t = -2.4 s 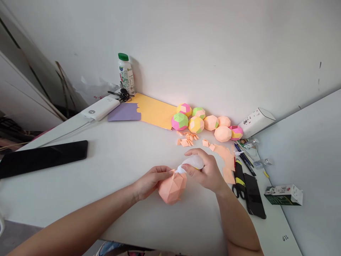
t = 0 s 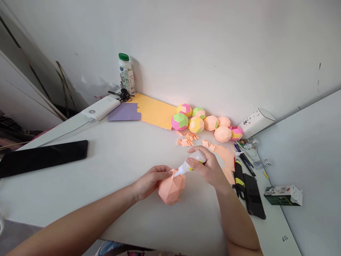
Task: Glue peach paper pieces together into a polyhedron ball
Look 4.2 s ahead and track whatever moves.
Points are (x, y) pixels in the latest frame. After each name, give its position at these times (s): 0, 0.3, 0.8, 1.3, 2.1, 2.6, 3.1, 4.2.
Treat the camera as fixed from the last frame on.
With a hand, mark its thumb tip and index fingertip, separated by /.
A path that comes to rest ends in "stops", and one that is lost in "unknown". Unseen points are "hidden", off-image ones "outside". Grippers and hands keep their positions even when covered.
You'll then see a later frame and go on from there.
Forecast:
unfinished peach paper polyhedron: (172, 187) (171, 189) (170, 189) (170, 188) (170, 183) (170, 184) (170, 186) (170, 180)
white glue bottle with yellow label: (192, 162) (199, 151) (201, 145) (200, 149) (206, 153) stops
left hand: (174, 172)/(172, 178) (173, 173)/(171, 178) (172, 173)/(168, 178) (171, 172)/(166, 178) (169, 167)/(163, 173) (170, 168)/(165, 174) (169, 172)/(166, 178) (169, 168)/(167, 178)
right hand: (187, 159)/(189, 154) (207, 144)/(200, 146) (199, 147)/(200, 141) (199, 158)/(202, 153) unknown

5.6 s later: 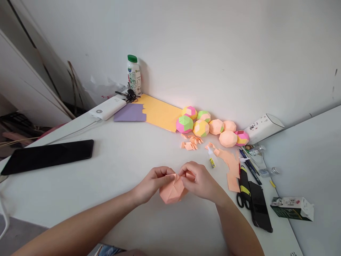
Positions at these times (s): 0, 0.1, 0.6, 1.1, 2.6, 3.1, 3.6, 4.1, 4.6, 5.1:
unfinished peach paper polyhedron: (174, 189) (174, 189) (173, 190) (174, 191) (179, 191) (177, 193) (174, 200) stops
left hand: (176, 174)/(175, 182) (175, 174)/(175, 182) (175, 175)/(174, 182) (177, 177)/(172, 184) (177, 187)/(169, 190) (178, 184)/(173, 190) (176, 188)/(171, 192) stops
right hand: (186, 180)/(181, 179) (186, 179)/(182, 178) (187, 180)/(182, 180) (186, 182)/(182, 181) (182, 172)/(179, 173) (185, 180)/(180, 177) (186, 187)/(178, 187) (187, 185)/(182, 188) (188, 185)/(183, 189) (189, 187)/(184, 192)

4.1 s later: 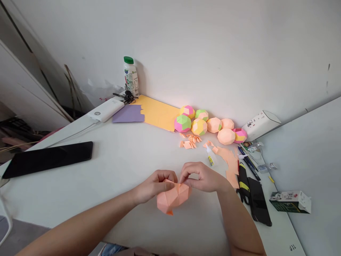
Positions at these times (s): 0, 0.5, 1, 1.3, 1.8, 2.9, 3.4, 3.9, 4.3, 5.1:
unfinished peach paper polyhedron: (173, 197) (175, 197) (174, 196) (174, 197) (174, 197) (175, 197) (176, 195) (177, 186) (178, 192) (176, 194)
right hand: (185, 181)/(181, 185) (187, 182)/(181, 186) (188, 183)/(182, 188) (188, 183)/(183, 189) (187, 183)/(181, 188) (186, 183)/(181, 187) (181, 181)/(177, 183) (184, 174)/(180, 164) (185, 185)/(186, 186) (181, 189)/(185, 190)

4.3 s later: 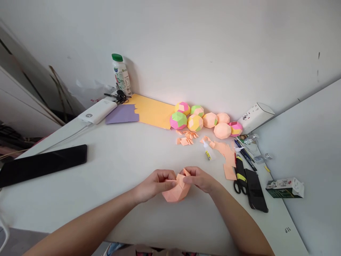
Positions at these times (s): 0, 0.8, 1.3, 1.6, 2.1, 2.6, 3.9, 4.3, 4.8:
unfinished peach paper polyhedron: (176, 188) (175, 190) (179, 181) (180, 176) (177, 174) (181, 171) (175, 171) (179, 173) (177, 178)
left hand: (177, 182)/(169, 188) (175, 184)/(166, 188) (175, 181)/(177, 165) (179, 182)/(183, 165) (177, 180)/(180, 162) (175, 168)/(179, 162) (177, 179)/(185, 171) (178, 184)/(171, 155) (180, 198)/(174, 159)
right hand: (183, 181)/(184, 181) (179, 185)/(184, 185) (182, 178)/(188, 181) (187, 173)/(186, 179) (185, 178)/(188, 177) (187, 171)/(190, 174) (183, 173)/(185, 179) (185, 176)/(189, 181) (181, 184)/(185, 188)

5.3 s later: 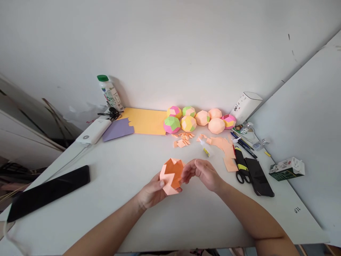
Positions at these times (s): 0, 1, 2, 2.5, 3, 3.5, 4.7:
unfinished peach paper polyhedron: (172, 176) (172, 160) (177, 187) (177, 193) (174, 191) (175, 199) (169, 197)
white glue bottle with yellow label: (206, 149) (206, 149) (206, 149) (206, 149) (206, 149) (205, 150) (196, 167)
left hand: (166, 180)/(179, 166) (163, 151)/(179, 153) (174, 180)/(180, 173) (176, 193)/(169, 193) (174, 187)/(168, 192) (174, 192)/(173, 195) (169, 190)/(167, 193)
right hand: (196, 160)/(185, 172) (183, 171)/(184, 158) (181, 177)/(181, 175) (178, 180)/(177, 179) (178, 174)/(176, 177) (200, 153)/(200, 148) (192, 171)/(190, 162)

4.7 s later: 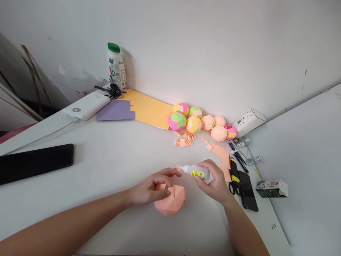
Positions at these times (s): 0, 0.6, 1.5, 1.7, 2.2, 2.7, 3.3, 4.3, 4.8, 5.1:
white glue bottle with yellow label: (197, 172) (205, 167) (199, 186) (197, 187) (196, 186) (197, 182) (196, 186) (195, 187) (195, 187) (199, 186)
small folded peach paper piece: (179, 169) (179, 162) stops
left hand: (171, 193)/(168, 196) (172, 185)/(172, 188) (174, 195)/(169, 198) stops
right hand: (197, 176)/(198, 167) (206, 169)/(208, 161) (202, 194)/(200, 178) (200, 198)/(197, 180) (196, 197)/(194, 179) (196, 186)/(195, 176) (194, 196)/(193, 180) (194, 199)/(191, 181) (194, 196)/(191, 180) (198, 193)/(194, 179)

